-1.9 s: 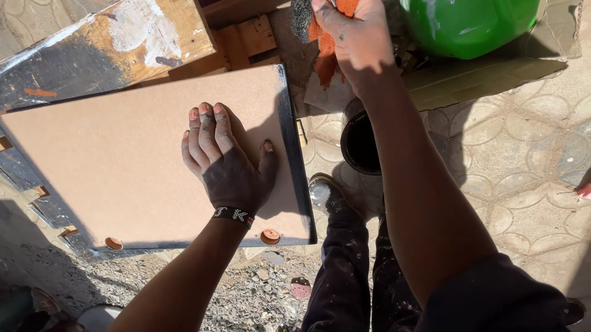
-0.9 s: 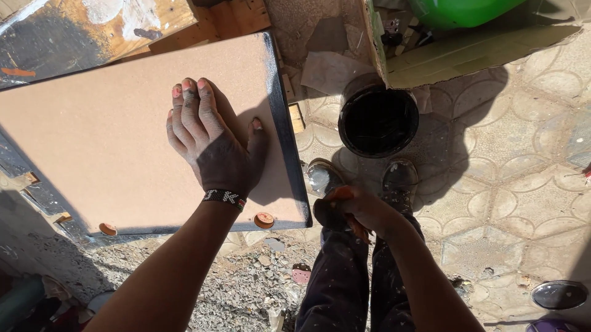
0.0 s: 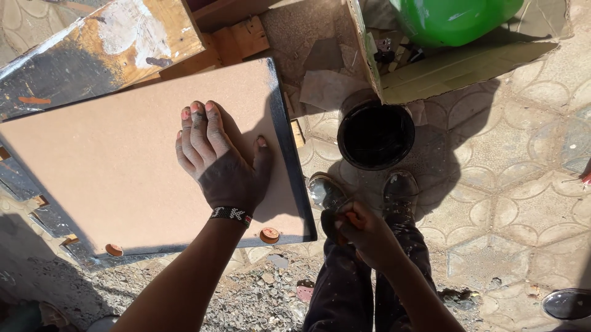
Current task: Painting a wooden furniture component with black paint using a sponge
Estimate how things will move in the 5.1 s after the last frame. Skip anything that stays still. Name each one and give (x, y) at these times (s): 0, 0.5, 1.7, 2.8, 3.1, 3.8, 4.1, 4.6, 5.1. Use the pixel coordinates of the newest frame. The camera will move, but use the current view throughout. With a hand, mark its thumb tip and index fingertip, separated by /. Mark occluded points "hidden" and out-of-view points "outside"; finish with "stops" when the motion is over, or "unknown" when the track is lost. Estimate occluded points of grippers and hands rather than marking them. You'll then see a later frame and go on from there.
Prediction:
orange sponge with black paint: (338, 223) (301, 106) (323, 75) (310, 193) (341, 266) (329, 165) (238, 156) (178, 82) (302, 106)
wooden panel with black edges: (163, 161) (167, 159) (159, 168) (153, 178) (150, 180) (144, 173) (141, 177) (164, 168) (165, 187)
left hand: (262, 139)/(209, 105) (259, 133)/(209, 105) (272, 132)/(216, 104) (247, 138)/(216, 106) (243, 141)/(213, 107) (228, 166)/(228, 159) (177, 190)/(181, 178) (180, 175)/(184, 169) (206, 206)/(204, 209)
right hand: (336, 223)/(340, 224) (293, 93)/(301, 98) (328, 60)/(338, 43) (317, 202)/(312, 190) (333, 267)/(334, 258) (337, 162)/(319, 169) (251, 153)/(229, 144) (171, 88)/(186, 87) (293, 125)/(316, 124)

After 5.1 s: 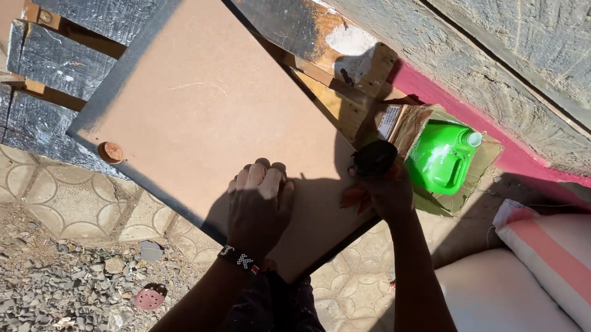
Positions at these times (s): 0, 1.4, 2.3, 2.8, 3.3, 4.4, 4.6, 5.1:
orange sponge with black paint: (373, 166) (363, 218) (338, 189) (341, 197) (345, 213) (348, 243) (345, 223) (338, 204)
wooden panel with black edges: (222, 134) (313, 176) (313, 176) (313, 176) (313, 176) (316, 140) (323, 146) (330, 142)
left hand: (291, 184)/(281, 184) (369, 265)/(367, 256) (343, 230)/(330, 226) (336, 229)/(324, 227) (340, 239)/(329, 237) (348, 189)/(355, 168) (370, 166)/(362, 128) (387, 149)/(373, 113)
right hand: (359, 171)/(370, 181) (363, 219)/(365, 214) (335, 186)/(337, 195) (347, 196)/(343, 201) (357, 195)/(343, 206) (366, 243)/(350, 226) (357, 223)/(348, 206) (341, 204)/(341, 203)

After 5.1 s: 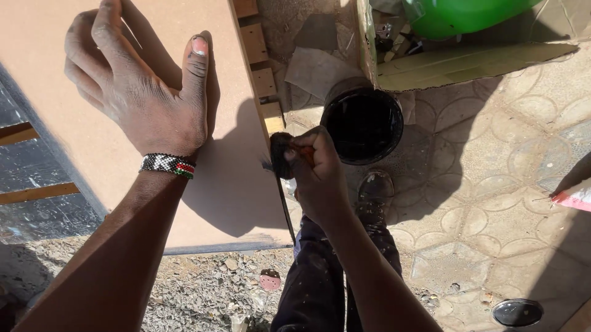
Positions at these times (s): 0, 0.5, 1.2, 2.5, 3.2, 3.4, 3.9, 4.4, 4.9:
orange sponge with black paint: (286, 154) (314, 242) (313, 236) (322, 251) (316, 246) (310, 128) (310, 217) (307, 203) (286, 24)
wooden panel with black edges: (148, 92) (146, 83) (125, 67) (141, 75) stops
left hand: (199, 40)/outside (174, 36)/outside (193, 33)/outside (193, 33)/outside (198, 34)/outside (197, 33)/outside (198, 29)/outside (191, 35)/outside (193, 32)/outside
right hand: (289, 152)/(295, 148) (314, 255)/(317, 243) (312, 239)/(319, 233) (331, 258)/(328, 245) (313, 254)/(317, 246) (320, 116)/(311, 108) (296, 204)/(284, 212) (284, 183)/(297, 193) outside

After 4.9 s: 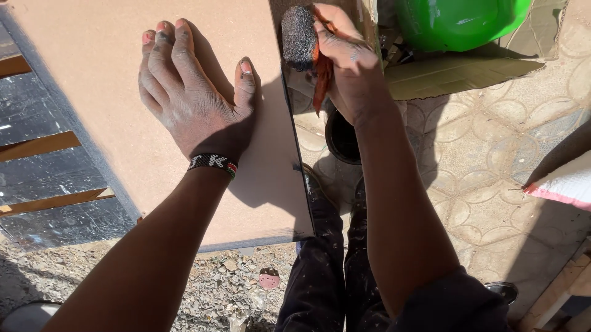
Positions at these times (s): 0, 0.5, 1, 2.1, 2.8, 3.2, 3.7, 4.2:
orange sponge with black paint: (304, 44) (334, 239) (273, 25) (334, 169) (326, 220) (360, 155) (360, 122) (358, 136)
wooden panel with black edges: (175, 92) (173, 96) (178, 95) (181, 95) (177, 92) (181, 100) (205, 123) (205, 123)
left hand: (243, 60)/(181, 26) (242, 58)/(179, 27) (234, 61)/(182, 28) (244, 60)/(187, 30) (245, 59)/(187, 29) (234, 78)/(202, 53) (353, 186)/(342, 165) (355, 183)/(344, 168)
right hand: (319, 18)/(309, 15) (334, 246)/(341, 236) (276, 25)/(277, 9) (338, 163)/(336, 153) (305, 206)/(304, 217) (363, 160)/(364, 143) (359, 118)/(359, 127) (368, 125)/(370, 128)

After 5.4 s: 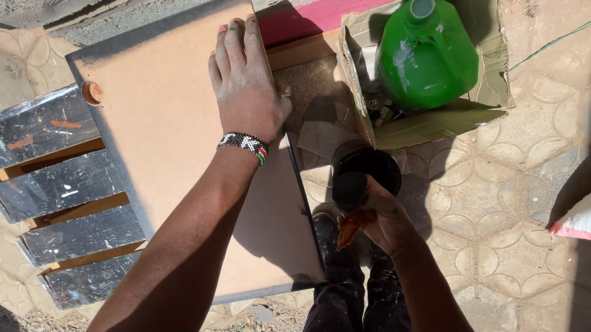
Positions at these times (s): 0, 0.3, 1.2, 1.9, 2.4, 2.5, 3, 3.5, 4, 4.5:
orange sponge with black paint: (351, 199) (358, 209) (287, 85) (292, 109) (292, 52) (291, 46) (318, 238) (275, 50) (294, 122) (298, 242)
wooden panel with black edges: (201, 157) (207, 184) (198, 207) (204, 209) (206, 197) (207, 196) (215, 197) (216, 194) (216, 192) (218, 189)
left hand: (283, 92)/(249, 18) (275, 97)/(276, 59) (260, 118)/(207, 87) (257, 120)/(209, 84) (260, 119)/(208, 86) (258, 115)/(209, 85) (260, 113)/(211, 84) (249, 109)/(215, 85) (246, 107)/(213, 81) (242, 104)/(214, 80)
right hand: (358, 198)/(346, 179) (372, 200)/(352, 186) (287, 86)/(288, 75) (293, 105)/(291, 102) (292, 48)/(296, 45) (294, 41)/(296, 29) (319, 231)/(316, 226) (285, 60)/(276, 43) (312, 143)/(290, 129) (304, 258)/(293, 249)

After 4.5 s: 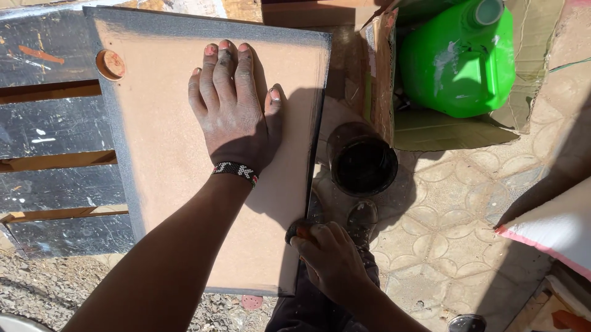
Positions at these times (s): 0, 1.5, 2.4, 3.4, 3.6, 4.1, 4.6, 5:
orange sponge with black paint: (299, 232) (309, 227) (311, 176) (300, 198) (300, 303) (346, 247) (335, 245) (347, 226)
wooden panel with black edges: (214, 159) (201, 153) (200, 150) (218, 160) (217, 164) (218, 156) stops
left hand: (275, 87)/(243, 47) (275, 97)/(236, 51) (274, 94)/(235, 51) (284, 96)/(251, 127) (276, 108)/(256, 135) (322, 297)/(332, 293) (325, 261)/(315, 237) (326, 258)/(318, 231)
right hand: (302, 248)/(294, 240) (310, 226)/(310, 228) (308, 154)/(295, 162) (301, 204)/(304, 196) (301, 309)/(295, 301) (343, 224)/(314, 205) (333, 221)/(305, 213) (324, 189)/(336, 204)

